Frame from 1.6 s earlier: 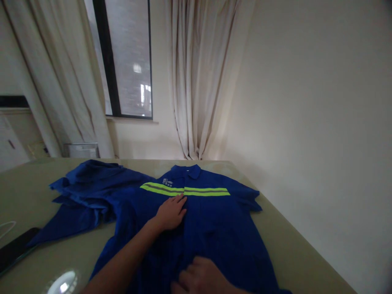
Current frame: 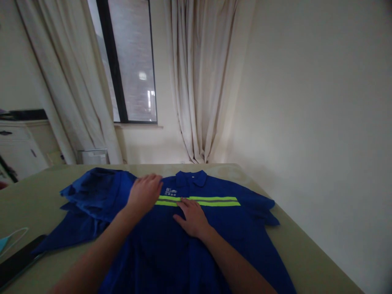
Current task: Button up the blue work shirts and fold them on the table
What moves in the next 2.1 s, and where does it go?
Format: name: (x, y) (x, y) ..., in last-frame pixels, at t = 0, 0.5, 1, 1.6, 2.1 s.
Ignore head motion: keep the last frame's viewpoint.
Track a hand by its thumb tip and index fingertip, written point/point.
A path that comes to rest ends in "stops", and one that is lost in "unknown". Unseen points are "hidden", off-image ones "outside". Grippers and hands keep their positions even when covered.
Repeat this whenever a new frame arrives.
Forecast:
left hand: (159, 184)/(160, 178) (170, 205)/(168, 192) (170, 205)/(168, 192) (164, 201)/(164, 194) (122, 194)/(113, 191)
right hand: (174, 217)/(175, 204) (237, 188)/(245, 188) (245, 180)/(249, 182) (210, 198)/(216, 188) (211, 198)/(216, 189)

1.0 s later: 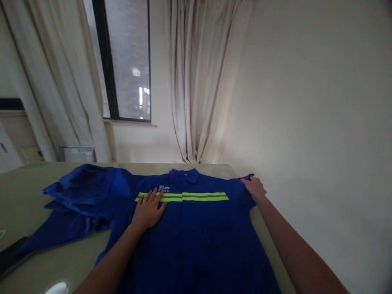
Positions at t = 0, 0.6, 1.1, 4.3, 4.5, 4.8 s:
blue work shirt with wide reflective stripes: (183, 229) (183, 228) (182, 225) (176, 221) (178, 234) (178, 234)
left hand: (165, 202)/(163, 190) (159, 199)/(159, 192) (114, 193)/(104, 189) unknown
right hand: (237, 178)/(241, 180) (205, 196)/(210, 187) (206, 196)/(210, 187) (238, 220)/(234, 210) (239, 220)/(241, 219) (232, 211)/(236, 212)

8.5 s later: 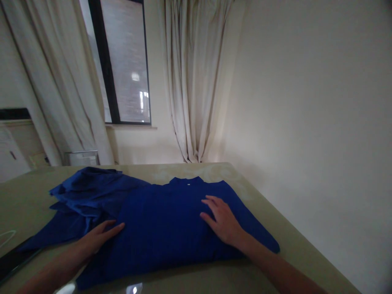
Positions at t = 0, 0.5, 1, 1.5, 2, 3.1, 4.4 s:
blue work shirt with wide reflective stripes: hidden (190, 221) (212, 221) (207, 223) (212, 223) (224, 233) (237, 187)
blue work shirt with narrow reflective stripes: (90, 200) (90, 200) (90, 200) (90, 200) (90, 200) (90, 200) (129, 223)
right hand: (203, 212)/(202, 200) (171, 224)/(172, 209) (238, 190)/(214, 196) (202, 209)/(209, 185) (211, 195)/(208, 192) (241, 215)/(238, 200) (219, 193)/(222, 189)

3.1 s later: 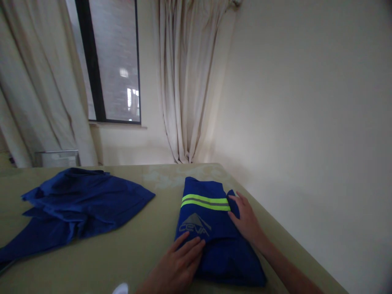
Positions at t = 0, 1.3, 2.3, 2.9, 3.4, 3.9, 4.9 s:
blue work shirt with wide reflective stripes: (214, 229) (225, 185) (230, 185) stops
blue work shirt with narrow reflective stripes: (80, 204) (131, 220) (158, 203) (160, 238) (200, 215) (195, 200) (156, 237)
left hand: (198, 261)/(207, 251) (171, 238)/(177, 233) (113, 181)/(115, 180) (168, 211)/(173, 197) (183, 237)/(187, 220) unknown
right hand: (230, 211)/(228, 198) (210, 191)/(213, 188) (193, 173)/(189, 165) (177, 209)/(169, 188) (224, 156)/(222, 154) (231, 170)/(231, 170) (189, 210)/(189, 205)

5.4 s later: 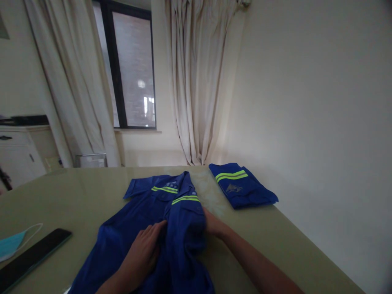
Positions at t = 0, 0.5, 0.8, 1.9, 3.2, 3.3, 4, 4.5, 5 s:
blue work shirt with narrow reflective stripes: (162, 229) (155, 232) (175, 226) (177, 223) (160, 214) (157, 213) (171, 209) (175, 214) (169, 214)
right hand: (189, 224)/(185, 211) (173, 200)/(174, 197) (213, 173)/(216, 169) (186, 192)/(189, 186) (199, 191)/(200, 184) (204, 191)/(204, 189) (209, 186)/(209, 182) (209, 259)/(205, 228) (212, 224)/(200, 213)

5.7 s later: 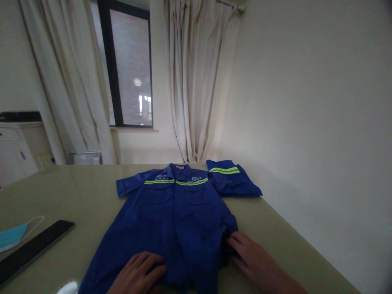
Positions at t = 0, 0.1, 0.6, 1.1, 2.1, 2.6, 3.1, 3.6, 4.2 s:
blue work shirt with narrow reflective stripes: (173, 216) (174, 216) (175, 226) (174, 231) (176, 230) (176, 229) (176, 233) stops
left hand: (161, 284)/(170, 270) (161, 274)/(168, 267) outside (174, 275)/(175, 278) (188, 275)/(194, 274) (193, 262)/(197, 253) (186, 257)/(190, 250) (185, 257)/(192, 253) (183, 258)/(187, 261)
right hand: (233, 258)/(224, 246) (234, 250)/(228, 250) outside/(205, 281) (194, 254)/(201, 270) (195, 245)/(195, 244) (192, 245)/(189, 243) (192, 247)/(189, 247) (191, 250)/(189, 248) (190, 253)/(188, 252)

